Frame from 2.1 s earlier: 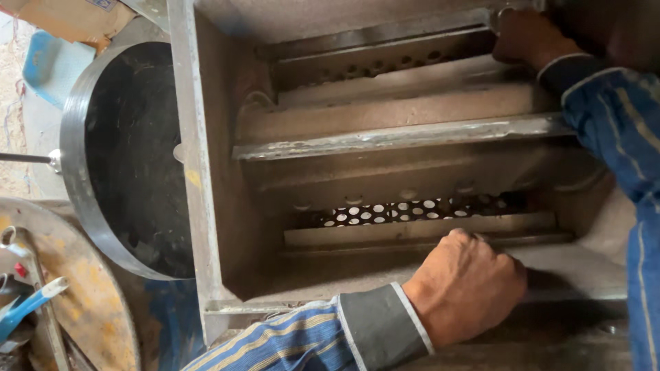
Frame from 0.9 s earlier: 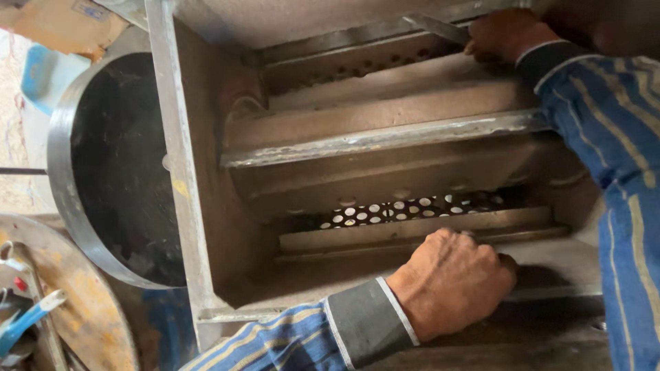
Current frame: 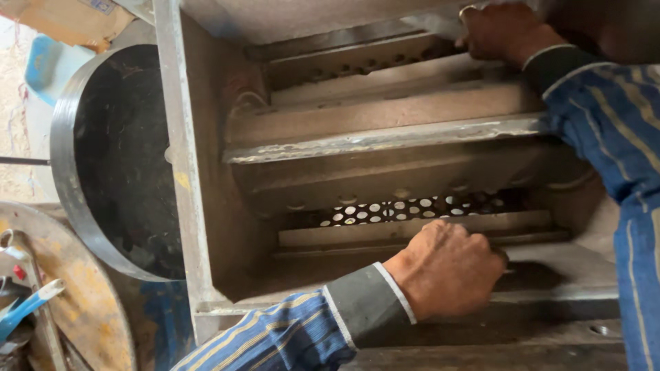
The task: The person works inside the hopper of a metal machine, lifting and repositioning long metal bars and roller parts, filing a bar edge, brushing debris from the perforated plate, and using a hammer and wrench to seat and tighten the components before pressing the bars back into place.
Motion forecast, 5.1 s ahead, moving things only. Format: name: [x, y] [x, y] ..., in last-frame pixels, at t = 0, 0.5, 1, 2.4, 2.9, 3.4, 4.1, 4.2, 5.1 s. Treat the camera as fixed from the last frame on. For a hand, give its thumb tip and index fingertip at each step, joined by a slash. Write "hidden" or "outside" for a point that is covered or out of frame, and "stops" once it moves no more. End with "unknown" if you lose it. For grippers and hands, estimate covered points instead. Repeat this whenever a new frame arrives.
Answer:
knife with twine-wrapped handle: [454, 29] [450, 24] [445, 30] [410, 36] [426, 23] [429, 18] [424, 19] [421, 38] [501, 32]
left hand: [481, 281]/[468, 280] [486, 281]/[474, 284] [484, 279]/[471, 281] [488, 279]/[476, 277] [482, 280]/[473, 274] [434, 119]/[433, 107] [317, 84]/[315, 82] [319, 84]/[310, 77] outside
right hand: [454, 44]/[464, 25] [460, 42]/[456, 27] [464, 45]/[445, 21] [442, 47]/[430, 32] [437, 31]/[417, 15] [432, 39]/[422, 29] [432, 43]/[423, 37] [431, 45]/[417, 38] [482, 22]/outside

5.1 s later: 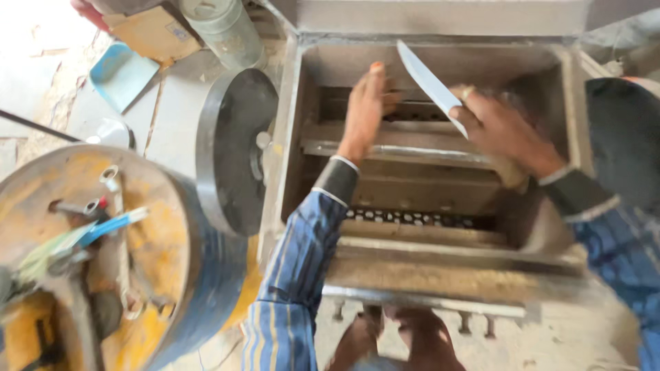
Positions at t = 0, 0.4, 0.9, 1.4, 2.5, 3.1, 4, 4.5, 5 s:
knife with twine-wrapped handle: [458, 115] [450, 183] [337, 234] [164, 243] [146, 254] stops
blue-handled paintbrush: [77, 239] [77, 239] [77, 239] [67, 233] [397, 102] [424, 109] [480, 121] [447, 118] [476, 141]
left hand: [377, 64]/[389, 69] [415, 111]/[421, 110] [306, 186]/[317, 181] [90, 226]/[80, 203] [365, 150]/[378, 131] [351, 131]/[352, 130] [350, 148]/[344, 152] [354, 144]/[350, 145] [405, 105]/[406, 97]
right hand: [452, 110]/[446, 91] [453, 191]/[449, 180] [336, 237]/[336, 228] [168, 236]/[167, 231] [390, 110]/[394, 103] [426, 122]/[428, 109] [476, 123]/[478, 110] [442, 124]/[442, 116] [510, 153]/[510, 146]

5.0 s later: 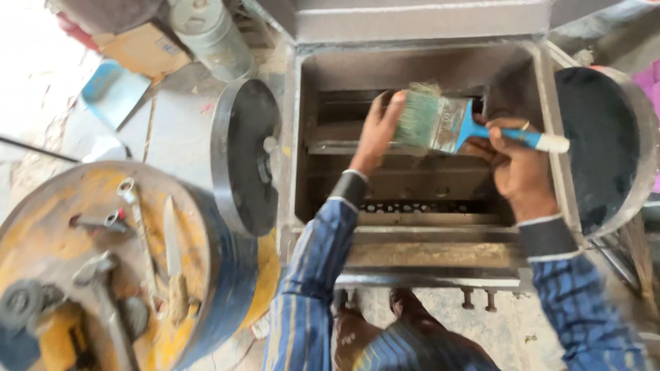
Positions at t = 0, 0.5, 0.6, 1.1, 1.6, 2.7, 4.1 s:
blue-handled paintbrush: [466, 126] [359, 193] [296, 204] [117, 282] stops
left hand: [400, 97]/[399, 90] [206, 144]/[220, 151] [162, 182]/[182, 184] [152, 298]/[153, 286] [370, 356]/[384, 321] [415, 298]/[413, 256] [401, 288]/[414, 256]
right hand: [497, 134]/[497, 127] [365, 230]/[365, 219] [288, 251]/[286, 237] [119, 278]/[76, 278] [356, 367]/[362, 311] [432, 298]/[443, 254] [447, 284]/[460, 273]

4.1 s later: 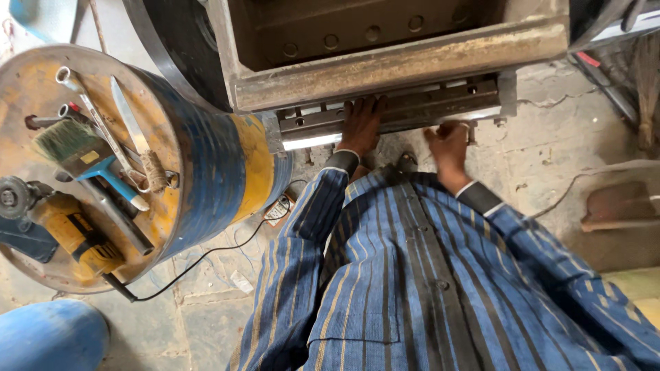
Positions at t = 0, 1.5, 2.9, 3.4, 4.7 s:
left hand: [376, 134]/[386, 96] [393, 200]/[405, 186] [350, 154]/[353, 136] [362, 149]/[379, 124] [363, 136]/[350, 120]
right hand: [423, 121]/[437, 111] [409, 206]/[405, 179] [438, 134]/[445, 158] [441, 110]/[408, 121] [427, 94]/[425, 92]

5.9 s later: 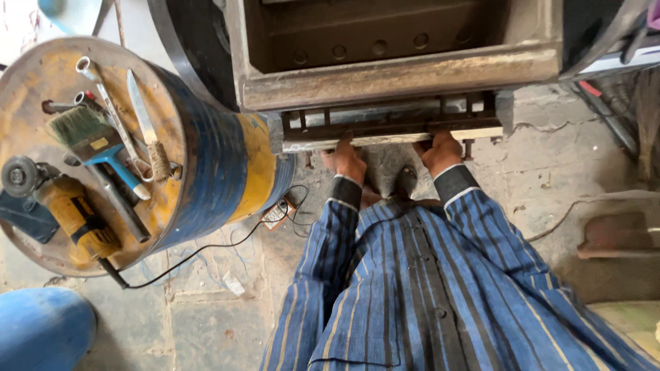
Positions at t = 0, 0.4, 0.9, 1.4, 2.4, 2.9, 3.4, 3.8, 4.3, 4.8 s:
long steel blade bar with holes: [392, 134] [413, 155] [420, 22] outside outside outside outside outside outside outside
left hand: [347, 126]/[328, 125] [363, 180]/[357, 157] [328, 30]/[319, 32] outside outside outside outside outside outside outside
right hand: [430, 114]/[430, 111] [437, 173]/[442, 152] [522, 17]/[520, 16] outside outside outside outside outside outside outside

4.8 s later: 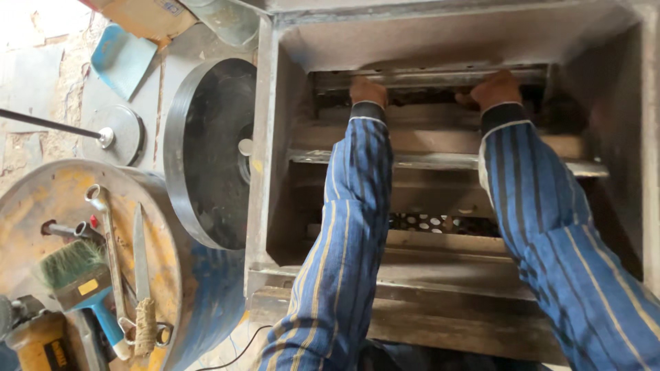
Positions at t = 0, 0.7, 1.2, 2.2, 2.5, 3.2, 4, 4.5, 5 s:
long steel blade bar with holes: [429, 79] [428, 77] [432, 78] [462, 136] stops
long wooden beam: [433, 326] [433, 326] [433, 326] [433, 326] [433, 326] [449, 310] outside outside [650, 279]
left hand: [389, 80]/[375, 74] [382, 76]/[374, 79] [379, 74]/[372, 83] [430, 95]/[418, 88] [438, 287]/[464, 257] [342, 321]/[315, 279] [433, 362]/[426, 316] [472, 370]/[479, 325] [445, 323]/[432, 257]
right hand: [436, 97]/[473, 75] [441, 96]/[473, 85] [445, 96]/[479, 77] [594, 69]/[578, 111] [515, 324]/[520, 296] [570, 346]/[585, 300] outside outside/[648, 309] outside

